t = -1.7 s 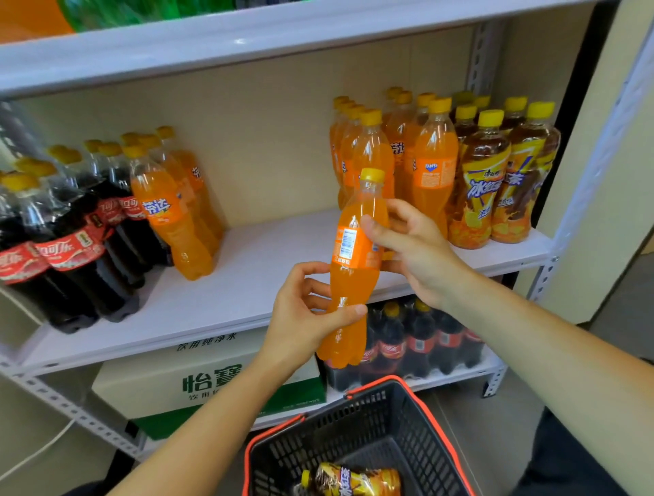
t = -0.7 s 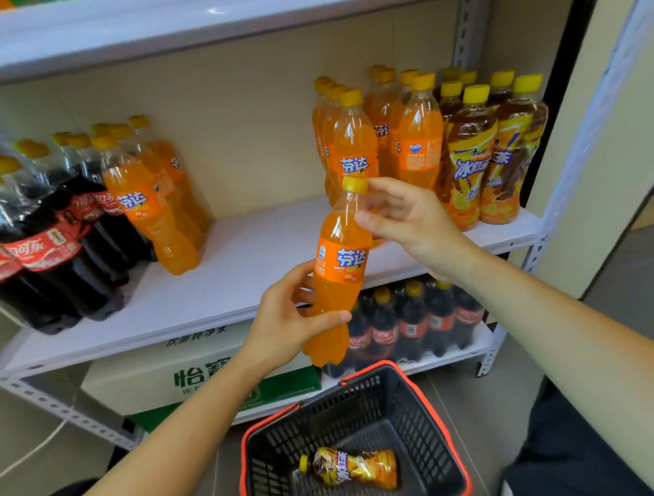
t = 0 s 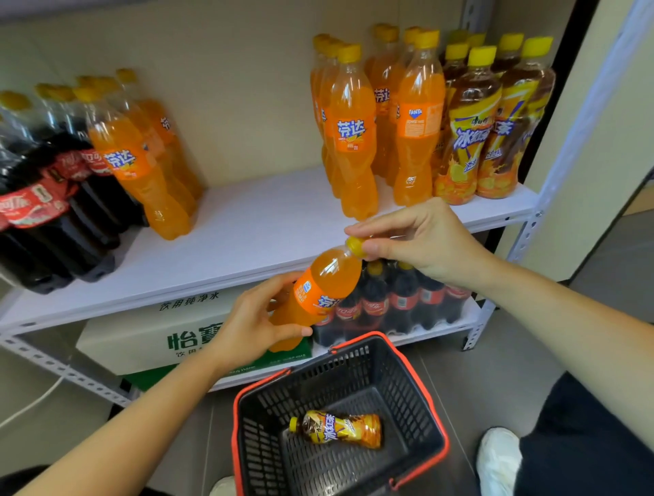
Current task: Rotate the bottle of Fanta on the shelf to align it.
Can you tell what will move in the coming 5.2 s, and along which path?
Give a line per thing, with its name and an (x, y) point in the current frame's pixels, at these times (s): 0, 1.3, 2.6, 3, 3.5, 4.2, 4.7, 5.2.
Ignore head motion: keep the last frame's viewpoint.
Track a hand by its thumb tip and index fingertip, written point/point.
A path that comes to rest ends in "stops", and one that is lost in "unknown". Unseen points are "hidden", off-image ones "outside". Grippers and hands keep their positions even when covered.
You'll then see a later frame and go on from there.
orange Fanta bottle: (315, 294) (283, 225) (253, 203) (258, 178) (283, 158) (295, 120) (283, 116) (283, 115)
orange Fanta bottle: (133, 166) (133, 166) (133, 166) (133, 166) (133, 166) (145, 170) (171, 168) (230, 208)
left hand: (312, 330)/(307, 272) (293, 252)/(290, 227) (263, 214)/(262, 203) (279, 215)/(255, 186) (176, 214)/(155, 205) (181, 212)/(160, 196) (196, 210)/(182, 195) (228, 252)/(211, 215)
right hand: (366, 245)/(354, 225) (341, 257)/(335, 250) (308, 273)/(304, 236) (266, 251)/(271, 215) (274, 222)/(281, 201) (282, 172)/(301, 158) (275, 173)/(292, 159) (264, 186)/(265, 148)

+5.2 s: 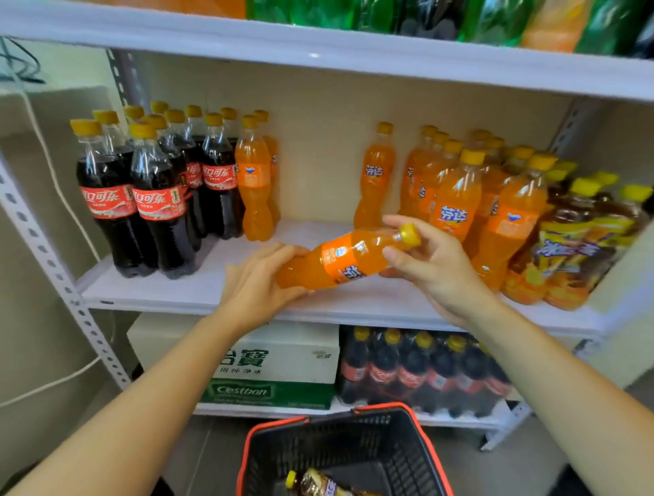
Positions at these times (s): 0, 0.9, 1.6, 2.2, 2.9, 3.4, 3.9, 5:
orange Fanta bottle: (345, 259) (425, 334) (424, 329) (431, 326) (427, 328) (425, 334) (414, 358) (425, 379)
left hand: (312, 290)/(308, 254) (395, 384)/(375, 343) (403, 371)/(377, 338) (407, 372)/(380, 331) (403, 366)/(385, 339) (411, 374)/(385, 329) (389, 399)/(380, 341) (393, 417)/(385, 361)
right hand: (385, 249)/(386, 215) (465, 282)/(440, 268) (452, 285)/(433, 265) (444, 292)/(438, 265) (444, 289)/(430, 259) (447, 283)/(425, 265) (428, 326)/(425, 282) (440, 327)/(440, 312)

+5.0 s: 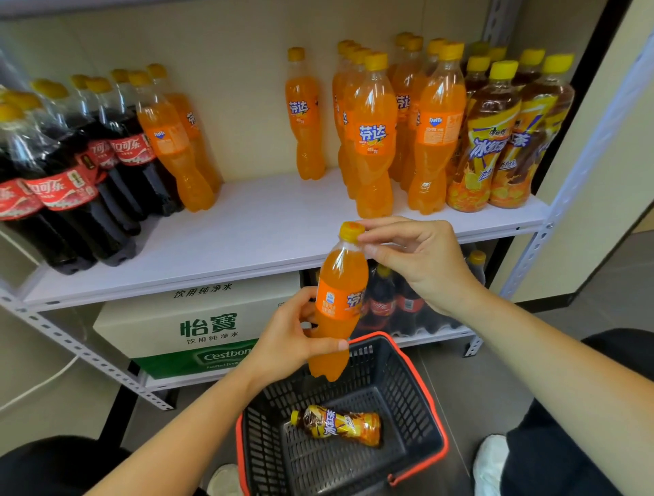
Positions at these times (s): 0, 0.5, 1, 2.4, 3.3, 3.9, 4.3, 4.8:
orange Fanta bottle: (339, 300) (288, 247) (264, 240) (264, 154) (311, 127) stops
orange Fanta bottle: (172, 143) (172, 143) (172, 143) (172, 143) (172, 143) (170, 138) (177, 144) (208, 169)
left hand: (345, 343)/(333, 296) (307, 271)/(300, 250) (286, 258)/(278, 235) (295, 197)/(270, 169) (322, 173)/(298, 149) (203, 175)/(163, 166) (210, 173)/(179, 171) (246, 209)/(232, 202)
right hand: (367, 249)/(360, 235) (349, 302)/(339, 281) (316, 304)/(304, 308) (362, 212)/(385, 181) (362, 209)/(391, 174) (302, 257)/(310, 231) (303, 261)/(313, 235) (303, 264)/(308, 231)

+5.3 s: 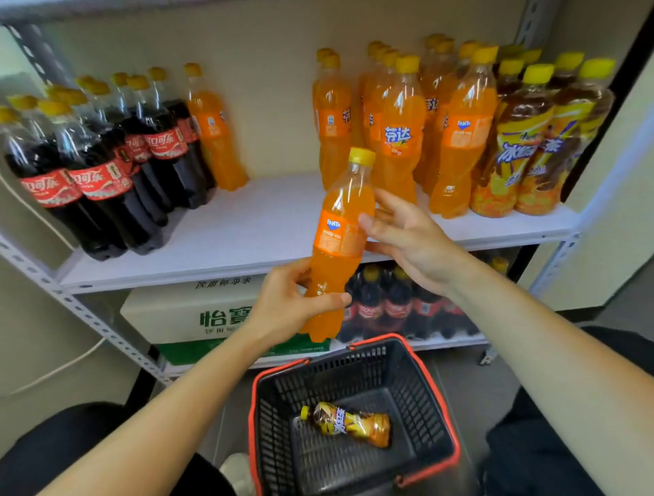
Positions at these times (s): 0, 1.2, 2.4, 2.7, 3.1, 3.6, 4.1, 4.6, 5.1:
orange Fanta bottle: (339, 245) (362, 253) (358, 280) (350, 291) (354, 294) (362, 297) (349, 267) (303, 225) (291, 226)
left hand: (351, 297)/(338, 276) (365, 289)/(344, 263) (367, 321)/(351, 279) (355, 329)/(339, 281) (362, 333)/(342, 281) (368, 337)/(349, 283) (362, 304)/(352, 270) (317, 247)/(311, 229) (299, 235)/(302, 230)
right hand: (359, 220)/(348, 195) (379, 205)/(372, 192) (376, 223)/(370, 208) (381, 257)/(373, 229) (400, 250)/(388, 242) (394, 246)/(387, 236) (392, 241)/(385, 224) (342, 287)/(323, 291) (322, 311)/(326, 290)

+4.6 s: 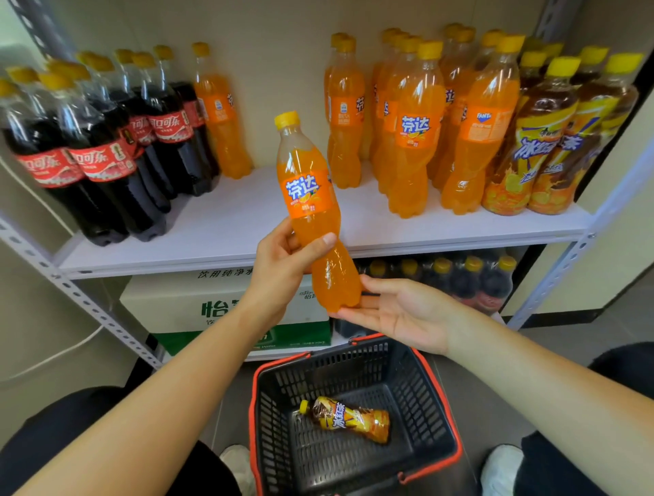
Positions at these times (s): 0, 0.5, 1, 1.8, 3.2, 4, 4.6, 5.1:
orange Fanta bottle: (315, 215) (301, 216) (312, 215) (356, 186) (361, 115) stops
orange Fanta bottle: (221, 111) (221, 111) (221, 111) (221, 111) (221, 108) (243, 123) (333, 185) (362, 232)
left hand: (330, 237)/(322, 219) (312, 224)/(313, 220) (328, 242)/(318, 219) (316, 223)/(315, 199) (249, 157)/(220, 139) (265, 167)/(241, 152) (322, 253)/(313, 221) (354, 286)/(344, 255)
right hand: (353, 280)/(332, 283) (332, 303)/(336, 283) (356, 289)/(342, 259) (360, 185)/(358, 166) (335, 212)/(342, 177) (350, 220)/(352, 206) (347, 200)/(339, 173) (373, 209)/(365, 191)

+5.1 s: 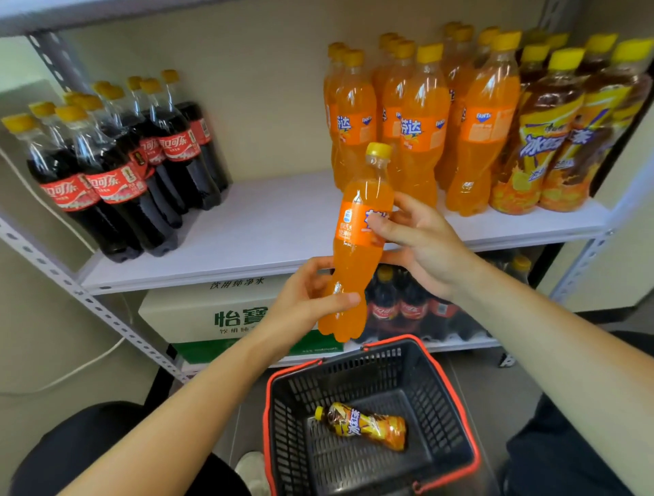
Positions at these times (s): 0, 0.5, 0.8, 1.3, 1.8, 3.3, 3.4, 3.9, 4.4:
orange Fanta bottle: (358, 243) (373, 247) (363, 256) (357, 260) (366, 267) (351, 282) (355, 281) (375, 265) (316, 195)
left hand: (355, 296)/(347, 264) (350, 287)/(355, 271) (362, 300)/(351, 280) (371, 309)/(352, 269) (372, 314)/(356, 272) (363, 313)/(346, 269) (366, 311)/(347, 268) (375, 301)/(357, 259) (319, 202)/(325, 198)
right hand: (370, 219)/(364, 199) (389, 208)/(382, 186) (376, 207)/(370, 198) (370, 217)/(372, 196) (381, 212)/(374, 202) (389, 229)/(377, 208) (397, 226)/(383, 205) (418, 207)/(417, 193) (374, 255)/(360, 248)

